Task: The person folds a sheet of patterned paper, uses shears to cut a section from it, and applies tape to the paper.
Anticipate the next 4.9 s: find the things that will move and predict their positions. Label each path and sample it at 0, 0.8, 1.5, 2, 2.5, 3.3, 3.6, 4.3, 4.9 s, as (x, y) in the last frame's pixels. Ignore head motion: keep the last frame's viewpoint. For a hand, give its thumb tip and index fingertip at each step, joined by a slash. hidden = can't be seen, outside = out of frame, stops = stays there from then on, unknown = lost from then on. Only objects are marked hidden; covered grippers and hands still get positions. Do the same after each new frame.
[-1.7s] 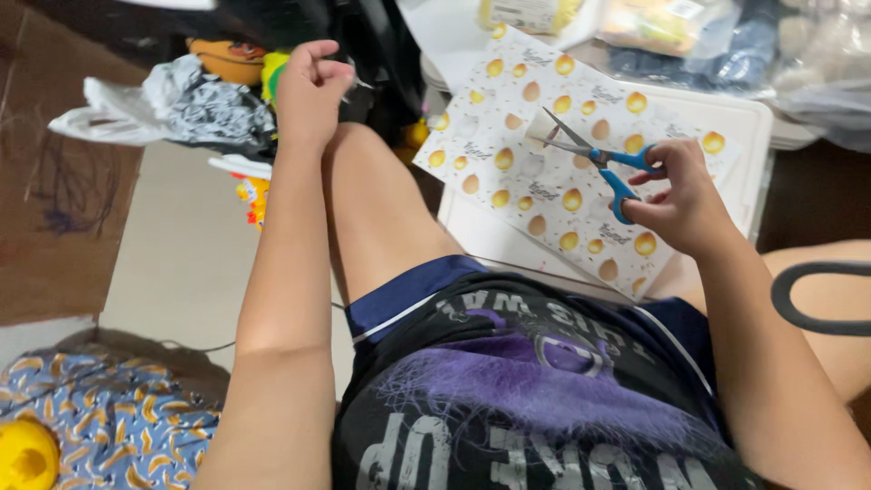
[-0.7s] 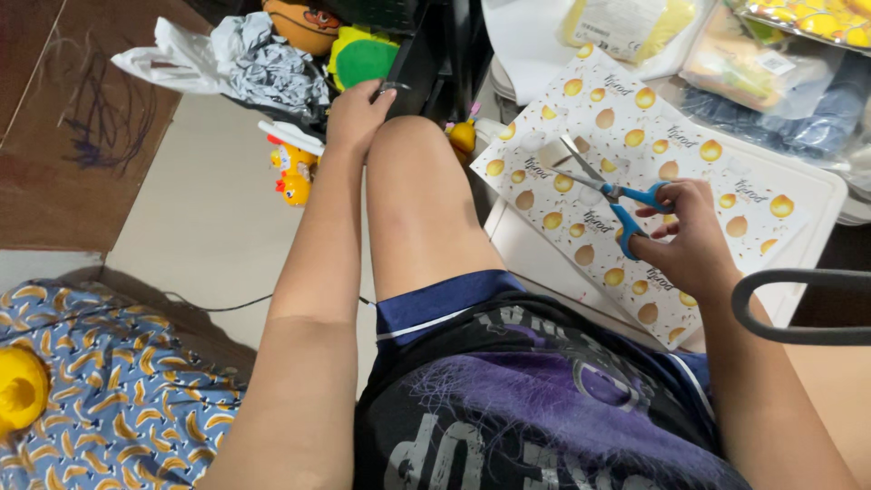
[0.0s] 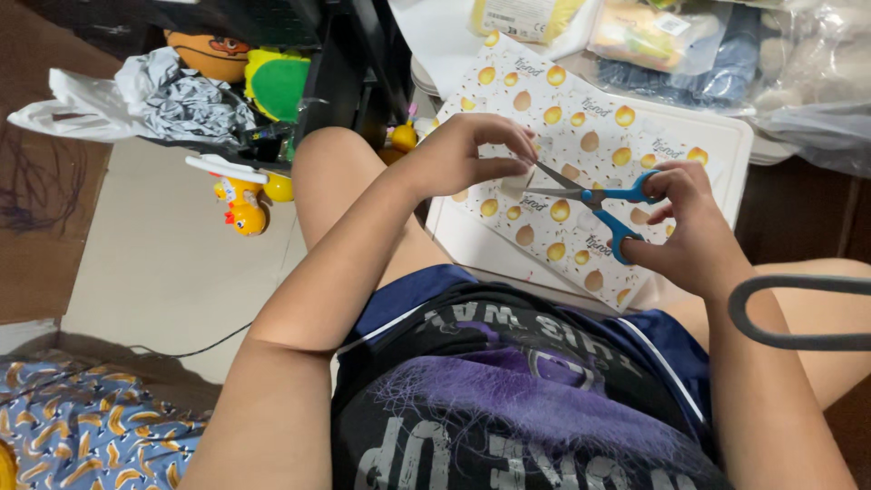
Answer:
blue-handled scissors: (591, 196) (734, 98) (726, 14) (737, 20) stops
roll of clear tape: (519, 173) (506, 189) (530, 167) (545, 172) (506, 128) (564, 175) (576, 185) (571, 180) (575, 168)
white paper with gold balloon pattern: (572, 166) (572, 166) (572, 166) (572, 166) (601, 164) (637, 175) stops
left hand: (527, 174)/(532, 163) (542, 153)/(541, 156) (559, 138)/(560, 132) (556, 144)/(554, 140) (507, 101)/(506, 96) (555, 166)/(553, 146) (558, 171)/(554, 152) (525, 158)/(523, 159) (493, 145)/(481, 150)
right hand: (621, 244)/(646, 192) (718, 152)/(763, 135) (714, 63)/(731, 55) (631, 125)/(645, 107) (581, 267)/(561, 192) (570, 184)/(580, 183) (574, 198)/(599, 198) (572, 184)/(581, 189) (580, 151)/(585, 171)

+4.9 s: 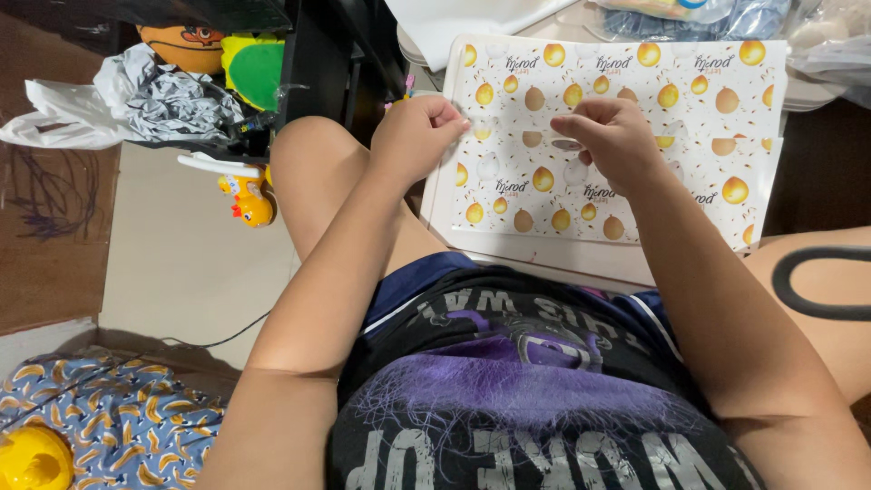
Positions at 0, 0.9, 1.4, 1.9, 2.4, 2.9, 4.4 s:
roll of clear tape: (569, 136) (593, 132) (583, 128) (580, 127) (579, 128) (582, 135) (578, 128)
left hand: (467, 123)/(456, 130) (472, 128)/(460, 138) (466, 127)/(459, 131) (463, 127)/(458, 128) (464, 127)/(459, 130) (441, 130)/(435, 124) (518, 189)/(480, 130)
right hand: (558, 120)/(567, 140) (579, 119)/(590, 131) (560, 130)/(587, 135) (559, 129)/(586, 135) (558, 130)/(583, 136) (561, 137)/(587, 142) (555, 131)/(581, 136)

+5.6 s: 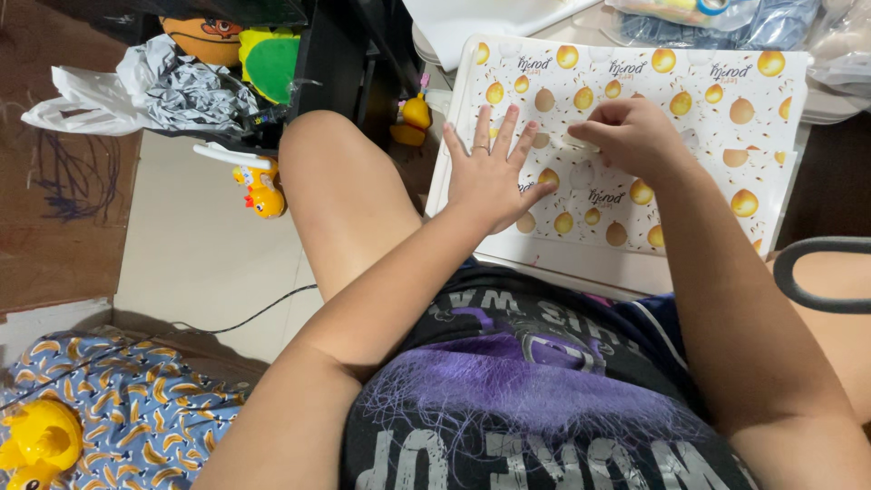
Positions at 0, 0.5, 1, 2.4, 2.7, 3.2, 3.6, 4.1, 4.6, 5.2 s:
roll of clear tape: (582, 137) (564, 138) (580, 130) (575, 133) (578, 137) (576, 134) (574, 128) (571, 121) (573, 110) (571, 111)
white paper with gold balloon pattern: (623, 147) (623, 147) (623, 147) (623, 147) (623, 147) (623, 147) (623, 147) (601, 138) (598, 127) (598, 127)
left hand: (553, 190)/(531, 122) (534, 173)/(513, 111) (542, 175)/(514, 110) (544, 181)/(521, 112) (544, 180)/(522, 113) (542, 178)/(526, 109) (550, 188)/(530, 113) (533, 173)/(530, 115) (544, 169)/(537, 106) (558, 170)/(548, 103)
right hand: (572, 129)/(583, 140) (562, 139)/(576, 140) (574, 121)/(590, 129) (573, 104)/(569, 110) (568, 114)/(580, 123) (564, 114)/(579, 130) (554, 120)/(588, 130) (562, 138)/(582, 125) (571, 126)/(584, 101) (576, 126)/(576, 103)

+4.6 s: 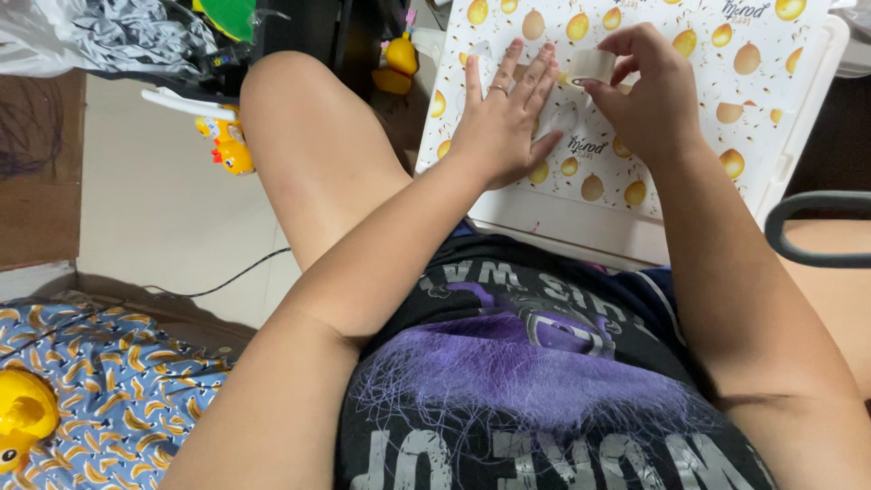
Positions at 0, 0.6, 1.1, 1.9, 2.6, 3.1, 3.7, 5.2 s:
roll of clear tape: (592, 68) (592, 69) (619, 72) (659, 80) (650, 88) (670, 86) (675, 89) hidden
left hand: (557, 137)/(551, 64) (573, 137)/(565, 60) (576, 137)/(562, 62) (570, 138)/(559, 58) (563, 145)/(566, 58) (557, 136)/(570, 53) (555, 135)/(573, 63) (609, 157)/(629, 84)
right hand: (588, 87)/(606, 58) (596, 87)/(598, 60) (621, 85)/(619, 60) (657, 88)/(646, 69) (652, 87)/(644, 67) (650, 89)/(674, 68) (656, 91)/(684, 83) (652, 92)/(677, 87)

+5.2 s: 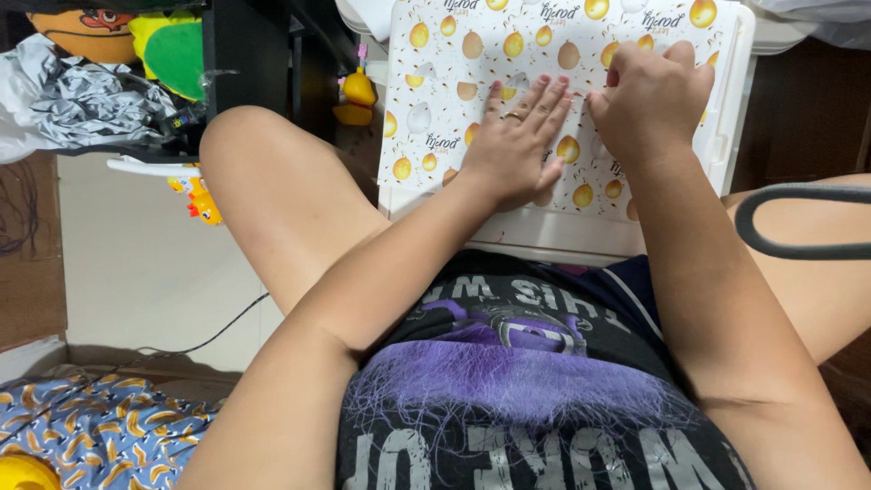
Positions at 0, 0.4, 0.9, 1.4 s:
white paper with gold balloon pattern: (553, 101) (553, 101) (546, 99) (523, 95)
left hand: (560, 161)/(569, 92) (532, 153)/(520, 85) (576, 153)/(576, 87) (569, 160)/(553, 89)
right hand: (593, 96)/(614, 90) (591, 98)/(613, 89) (591, 89)/(610, 85) (585, 114)/(602, 79)

